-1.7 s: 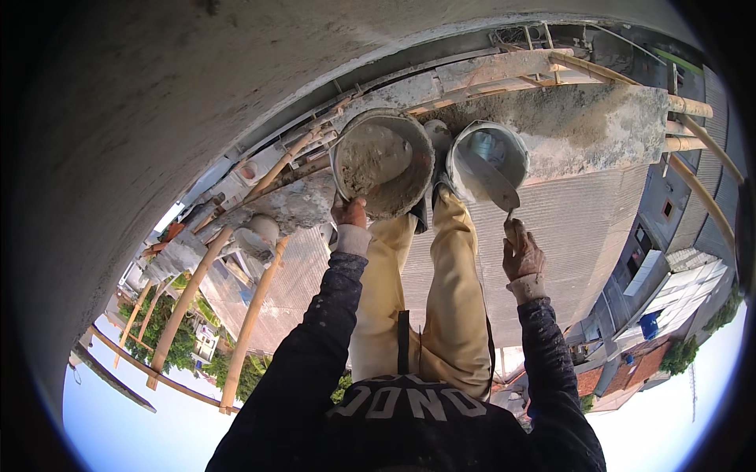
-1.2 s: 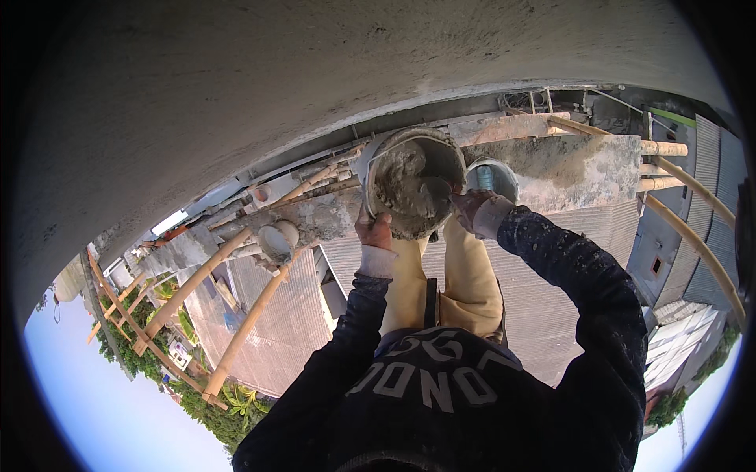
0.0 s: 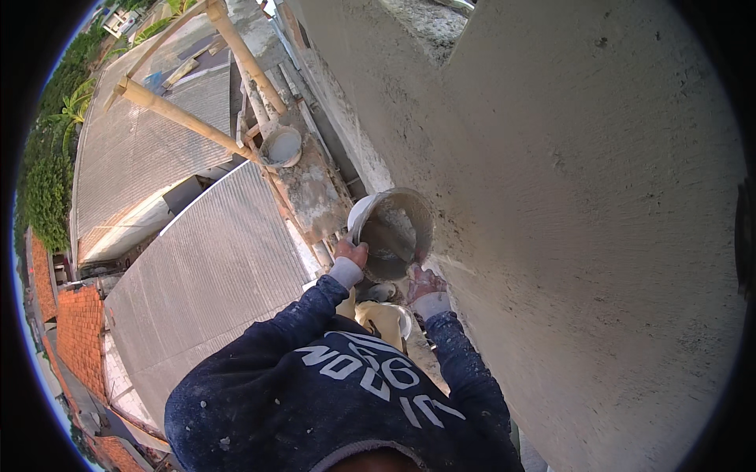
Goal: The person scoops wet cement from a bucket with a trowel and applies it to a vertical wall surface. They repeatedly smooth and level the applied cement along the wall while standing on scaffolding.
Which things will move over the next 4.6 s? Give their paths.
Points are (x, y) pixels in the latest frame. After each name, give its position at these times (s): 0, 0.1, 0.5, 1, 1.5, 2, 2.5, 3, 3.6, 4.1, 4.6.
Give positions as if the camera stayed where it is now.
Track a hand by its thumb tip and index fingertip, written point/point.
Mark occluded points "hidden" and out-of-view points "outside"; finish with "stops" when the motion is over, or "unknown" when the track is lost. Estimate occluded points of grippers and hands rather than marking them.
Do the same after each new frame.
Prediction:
white cement bucket: (391, 234) (386, 231) (367, 217) (344, 194) (344, 186) (322, 199) (276, 245) (300, 218) (324, 203) (283, 237) (294, 225)
wooden-handled trowel: (402, 245) (404, 241) (377, 238) (382, 189) (352, 203) (339, 205) (418, 89) (347, 190) (334, 218) (418, 117) (342, 197)
left hand: (365, 244)/(359, 234) (361, 245)/(355, 237) (348, 230)/(342, 227) (324, 213)/(314, 198) (313, 209)/(309, 197) (304, 226)/(301, 224) (263, 270)/(263, 271) (288, 240)/(275, 234) (302, 234)/(295, 226) (271, 263)/(271, 268) (287, 249)/(270, 245)
right hand: (412, 283)/(417, 264) (424, 273)/(429, 253) (392, 274)/(397, 256) (404, 220)/(407, 201) (373, 238)/(382, 218) (367, 244)/(374, 223) (420, 123)/(434, 121) (380, 214)/(375, 196) (360, 249)/(364, 228) (433, 143)/(438, 146) (383, 220)/(374, 201)

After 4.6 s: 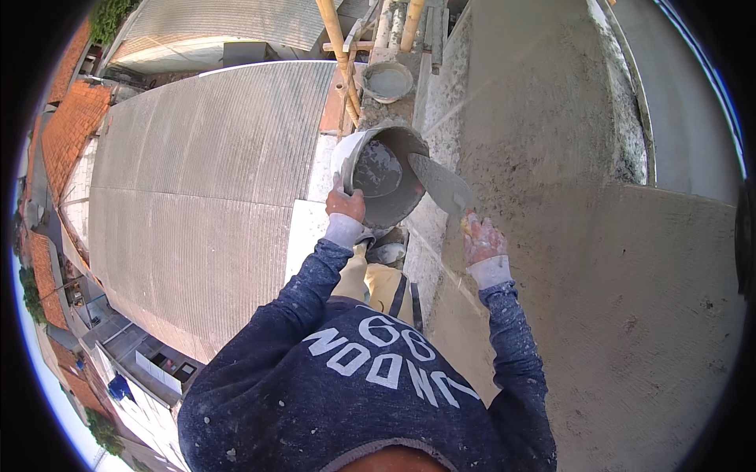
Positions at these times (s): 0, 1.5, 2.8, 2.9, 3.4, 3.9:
white cement bucket: (380, 176) (370, 176) (339, 180) (329, 188) (380, 180) (430, 168)
wooden-handled trowel: (449, 190) (467, 179) (486, 150) (534, 131) (437, 183) (419, 195)
left hand: (358, 194)/(340, 175) (346, 195)/(333, 185) (314, 202)/(307, 207) (306, 207)/(300, 213) (358, 197)/(344, 186) (393, 184)/(396, 150)
right hand: (469, 238)/(475, 216) (489, 230)/(495, 208) (490, 164)/(492, 168) (531, 153)/(531, 153) (462, 230)/(460, 204) (441, 229)/(445, 208)

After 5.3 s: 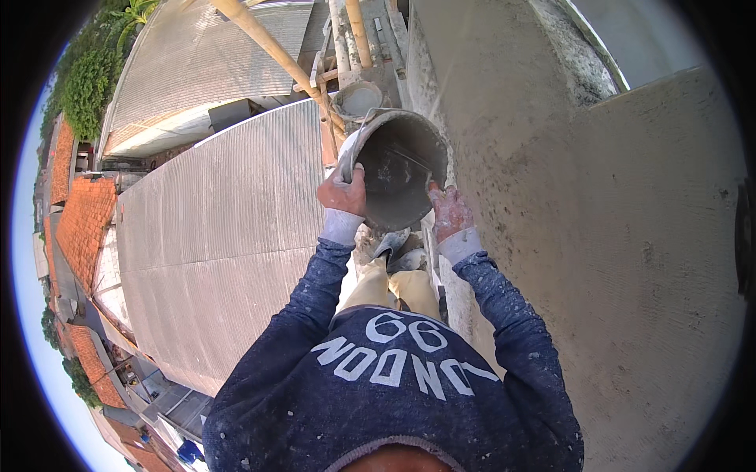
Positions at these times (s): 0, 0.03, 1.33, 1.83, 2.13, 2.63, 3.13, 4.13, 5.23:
white cement bucket: (396, 169) (392, 166) (416, 174) (363, 184) (319, 202) (294, 247) (309, 237) (379, 168) (412, 170)
wooden-handled trowel: (412, 164) (408, 168) (417, 199) (414, 203) (569, 174) (493, 174) (532, 174) (442, 186) (406, 194)
left hand: (359, 168)/(350, 163) (357, 166)/(348, 161) (384, 180)/(391, 150) (329, 190)/(323, 181) (287, 218)/(283, 214) (264, 265)/(263, 266) (284, 256)/(286, 264) (354, 182)/(342, 155) (366, 175)/(361, 151)
right hand: (441, 211)/(436, 186) (441, 214)/(435, 189) (445, 228)/(445, 208) (445, 233)/(441, 232) (567, 221)/(560, 213) (497, 200)/(509, 193) (534, 221)/(547, 207) (481, 239)/(485, 210) (435, 245)/(442, 226)

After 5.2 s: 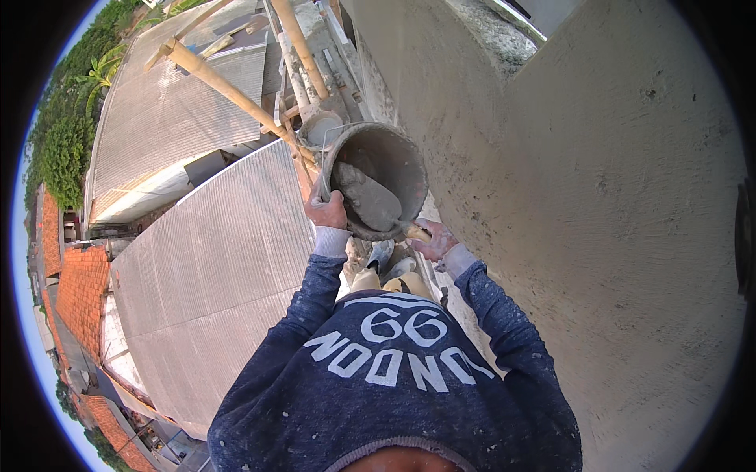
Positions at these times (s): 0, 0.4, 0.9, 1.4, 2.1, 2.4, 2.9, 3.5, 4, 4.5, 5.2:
white cement bucket: (373, 181) (309, 224) (294, 264) (310, 258) (301, 275) (302, 279) (295, 275) (295, 205) (289, 168) (286, 120) (293, 123)
wooden-handled trowel: (374, 204) (537, 123) (481, 129) (531, 126) (493, 118) (453, 251) (447, 238) (441, 224) (425, 214) (407, 237) (398, 227)
left hand: (334, 194)/(326, 173) (280, 247)/(272, 241) (270, 289)/(263, 289) (284, 283)/(279, 284) (276, 299)/(275, 298) (284, 305)/(282, 310) (296, 297)/(292, 296) (277, 234)/(284, 237) (289, 173)/(282, 174) (285, 124)/(284, 131) (301, 118)/(297, 119)
right hand: (410, 244)/(414, 226) (549, 168)/(543, 169) (495, 166)/(506, 154) (548, 182)/(560, 163) (490, 140)/(497, 137) (461, 278)/(472, 272) (462, 333)/(468, 329) (450, 255)/(459, 248) (430, 238)/(438, 238) (408, 252)/(418, 257) (396, 236)/(403, 243)

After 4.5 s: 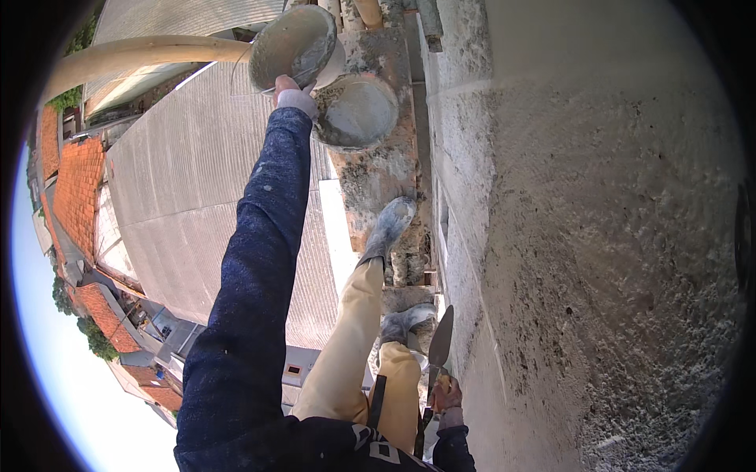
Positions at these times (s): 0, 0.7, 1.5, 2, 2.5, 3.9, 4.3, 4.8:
white cement bucket: (297, 50) (310, 53) (324, 57) (324, 57) hidden hidden hidden hidden
wooden-handled trowel: (441, 345) (435, 323) (430, 307) (438, 300) (433, 221) (398, 185) (383, 189) (392, 156)
cement-crusted grey bucket: (356, 111) (356, 111) (356, 111) (371, 149) (377, 185) stops
left hand: (285, 79)/(284, 86) (320, 62)/(314, 57) (316, 140)/(316, 138) (362, 187)/(350, 185) (355, 209)/(350, 200) (358, 208)/(350, 190) (361, 210)/(351, 190) (360, 203)/(350, 183)
right hand: (434, 383)/(442, 377) (428, 361)/(433, 359) (423, 349)/(428, 345) (432, 343)/(440, 333) (455, 268)/(460, 244) (419, 216)/(417, 194) (405, 226)/(409, 206) (432, 193)/(419, 171)

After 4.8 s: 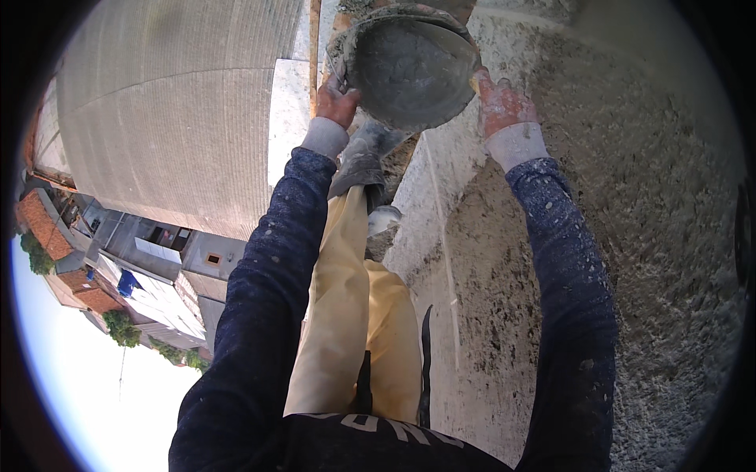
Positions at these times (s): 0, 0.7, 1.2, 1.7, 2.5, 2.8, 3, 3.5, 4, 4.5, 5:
wooden-handled trowel: (446, 41) (457, 57) (407, 87) (446, 64) (425, 67) (414, 104) (458, 69) (461, 68) (404, 85) (475, 56) (456, 69)
left hand: (359, 90)/(350, 57) (353, 87)/(345, 62) (350, 94)/(342, 64) (351, 89)/(342, 57) (359, 84)/(350, 49) (361, 92)/(351, 58) (360, 93)/(349, 60) (364, 90)/(351, 54) (355, 88)/(346, 55) (364, 89)/(355, 57) (360, 104)/(344, 72)
right hand: (486, 116)/(479, 79) (496, 143)/(494, 102) (428, 140)/(435, 111) (478, 145)/(484, 110) (447, 125)/(456, 101) (455, 169)/(461, 140) (469, 146)/(475, 116) (491, 145)/(494, 112) (415, 145)/(424, 120) (493, 115)/(496, 83) (477, 109)/(471, 88)

